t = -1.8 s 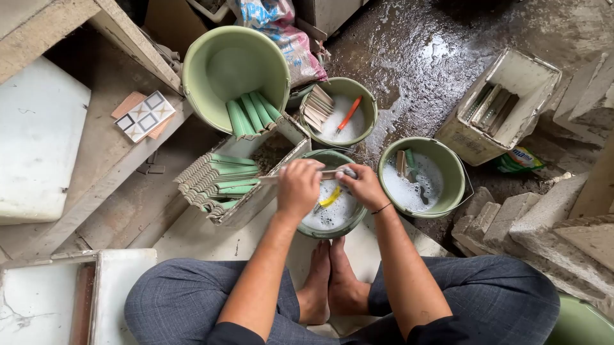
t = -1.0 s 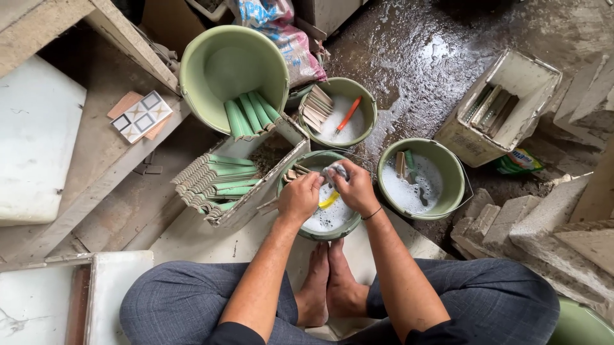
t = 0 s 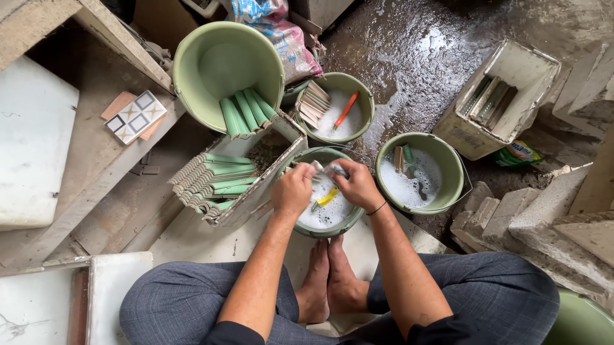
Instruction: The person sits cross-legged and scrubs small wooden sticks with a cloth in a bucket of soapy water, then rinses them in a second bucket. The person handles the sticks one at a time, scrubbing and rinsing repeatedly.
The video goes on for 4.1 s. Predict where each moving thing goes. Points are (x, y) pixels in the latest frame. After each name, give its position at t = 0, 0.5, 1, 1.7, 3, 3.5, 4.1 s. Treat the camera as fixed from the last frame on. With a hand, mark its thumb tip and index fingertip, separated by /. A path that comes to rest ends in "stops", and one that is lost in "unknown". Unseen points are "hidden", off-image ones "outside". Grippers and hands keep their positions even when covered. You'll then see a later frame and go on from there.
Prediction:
grey scrubbing cloth: (336, 172) (331, 166) (331, 171) (336, 164) (324, 166) (321, 166) (334, 171)
green and tan stick: (288, 189) (289, 191) (289, 194) (310, 198) (316, 179) (314, 182) (314, 186)
left hand: (313, 169)/(310, 173) (317, 172)/(313, 178) (309, 173)/(306, 179) (316, 170)/(323, 168) (316, 183)/(315, 168) (311, 182)/(314, 170) (313, 170)/(319, 164)
right hand: (331, 174)/(325, 168) (325, 167)/(321, 162) (325, 173)/(322, 168) (320, 166)/(325, 156) (313, 161)/(315, 155) (312, 164)/(315, 157) (324, 167)/(326, 160)

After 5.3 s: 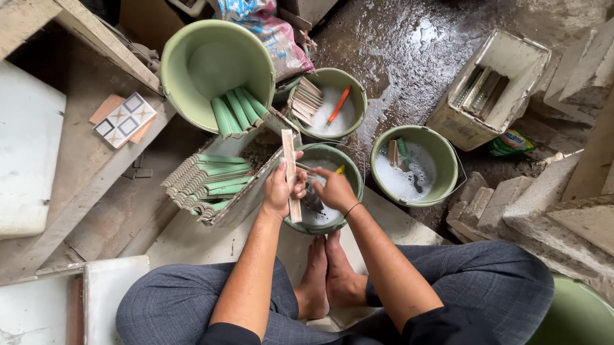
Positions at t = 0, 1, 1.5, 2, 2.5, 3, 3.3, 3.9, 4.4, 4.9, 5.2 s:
grey scrubbing cloth: (314, 195) hidden hidden hidden hidden hidden hidden (306, 197) (303, 198) (321, 186) (324, 172)
green and tan stick: (292, 176) (391, 158) (392, 155) hidden hidden hidden hidden hidden hidden hidden hidden
left hand: (283, 158)/(301, 153) (324, 192)/(329, 184) (324, 191)/(330, 183) (322, 193)/(327, 185) (320, 192)/(327, 184) (322, 193)/(328, 184) (320, 191)/(326, 183) (285, 182)/(290, 175) (287, 195)/(284, 196) (292, 181)/(293, 178) (296, 173)/(297, 166)
right hand: (311, 182)/(308, 170) (390, 153)/(390, 145) (412, 158)/(405, 158) (414, 172)/(416, 174) (416, 161)/(420, 159) (410, 140)/(407, 139) (411, 168)/(415, 165) (403, 155)/(406, 152) (312, 207)/(309, 193) (327, 194)/(324, 181) (321, 176)/(331, 177)

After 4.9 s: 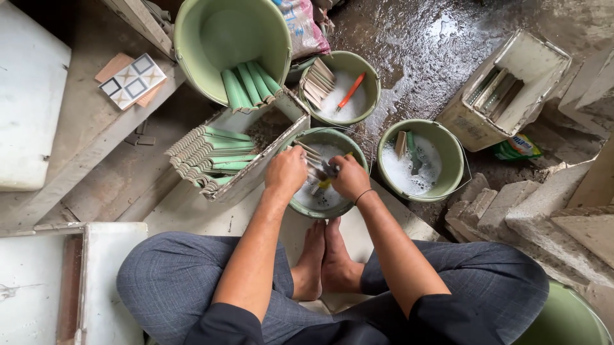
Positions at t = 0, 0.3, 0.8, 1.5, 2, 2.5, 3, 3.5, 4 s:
grey scrubbing cloth: (329, 170) (335, 156) (330, 152) (326, 153) (350, 143) (331, 143) (328, 147) (333, 145) (333, 145)
green and tan stick: (303, 161) (304, 158) (311, 155) (318, 159) (326, 155) (322, 162) stops
left hand: (301, 162)/(302, 158) (307, 153)/(309, 146) (320, 149)/(322, 145) (319, 145)/(321, 138) (323, 161)/(321, 158) (312, 173)/(311, 175) stops
right hand: (333, 179)/(331, 166) (330, 159)/(339, 162) (319, 161)/(327, 143) (322, 165)/(318, 139) (348, 134)/(343, 139) (337, 132)/(337, 139) (328, 132)/(328, 144) (335, 133)/(331, 145) (340, 132)/(332, 143)

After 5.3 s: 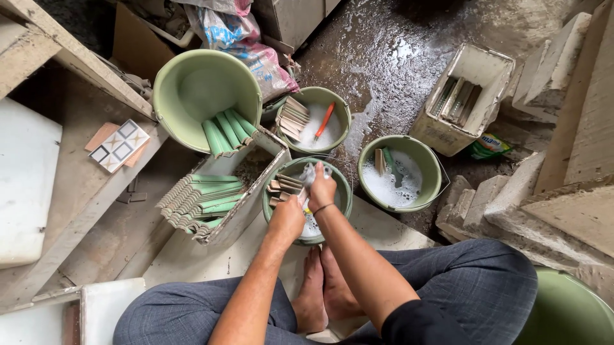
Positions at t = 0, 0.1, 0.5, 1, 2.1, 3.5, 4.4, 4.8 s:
grey scrubbing cloth: (313, 173) (313, 172) (306, 176) (295, 194) (309, 177) (320, 160) stops
green and tan stick: (304, 194) (304, 192) (306, 171) (269, 178) (311, 168) (310, 185) stops
left hand: (297, 204)/(297, 208) (298, 202)/(297, 206) (294, 189)/(293, 190) (255, 160)/(265, 157) (300, 195)/(301, 191) (301, 204)/(302, 202) stops
right hand: (315, 160)/(310, 171) (318, 158)/(312, 171) (306, 163)/(305, 175) (288, 198)/(290, 196) (308, 169)/(306, 177) (321, 149)/(316, 159) (327, 145)/(319, 157) (322, 145)/(317, 159)

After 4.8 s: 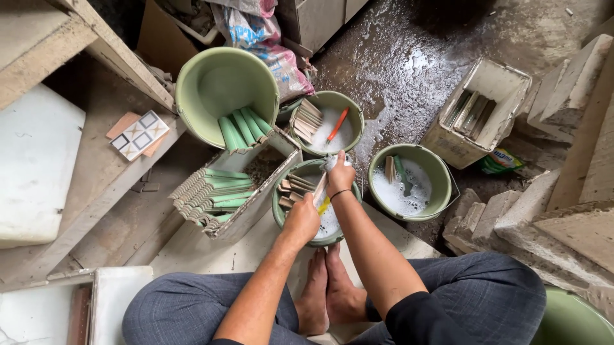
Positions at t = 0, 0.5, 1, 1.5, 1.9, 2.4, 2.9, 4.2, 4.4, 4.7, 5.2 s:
grey scrubbing cloth: (335, 163) (339, 159) (336, 161) (335, 156) (332, 163) (333, 162) (332, 163) (318, 175) (317, 176) (310, 188) (317, 193)
green and tan stick: (321, 189) (324, 186) (323, 187) (322, 183) (321, 186) (322, 187) (322, 186) (322, 168) (319, 174) (303, 185) (269, 167)
left hand: (310, 209)/(311, 206) (313, 208)/(314, 205) (314, 205)/(314, 201) (313, 205)/(313, 203) (312, 209)/(312, 202) (311, 212)/(313, 206) (312, 211)/(313, 203) (309, 195)/(312, 193) (301, 188)/(305, 179) (302, 167)/(308, 178) (253, 157)/(255, 148)
right hand: (338, 150)/(332, 163) (342, 148)/(336, 161) (340, 149)/(331, 160) (337, 140)/(331, 157) (335, 149)/(327, 164) (337, 148)/(328, 163) (332, 148)/(325, 165) (323, 166)/(317, 176) (319, 166)/(319, 173) (301, 188)/(307, 188) (319, 177)/(318, 186)

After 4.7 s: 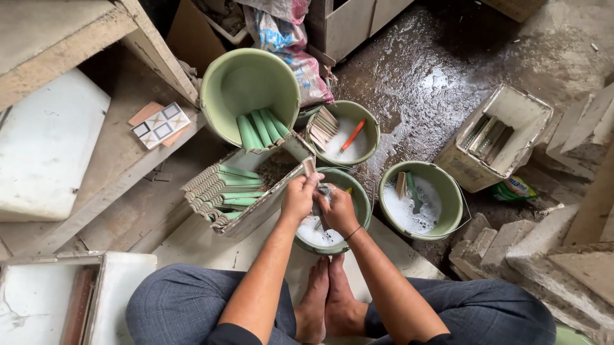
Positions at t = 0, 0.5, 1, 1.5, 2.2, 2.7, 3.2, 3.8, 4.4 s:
grey scrubbing cloth: (322, 195) (328, 200) (350, 186) (347, 181) (331, 185) (342, 174) (339, 177) (326, 186) (316, 218)
green and tan stick: (316, 191) (285, 170) (336, 188) (329, 180) (327, 186) (332, 184) (330, 187) (320, 192) (314, 188)
left hand: (317, 173)/(322, 185) (271, 158)/(273, 149) (336, 204)/(343, 204) (322, 185)/(322, 183) (317, 192)/(322, 192) (321, 189)/(326, 201) (321, 190)/(325, 205) (318, 185)/(323, 195) (310, 178)/(322, 180)
right hand: (314, 194)/(319, 194) (332, 184)/(329, 194) (343, 176)/(342, 178) (327, 183)/(335, 177) (330, 187)/(329, 184) (341, 173)/(341, 172) (341, 178)/(338, 175) (329, 188)/(330, 186) (318, 219)/(317, 218)

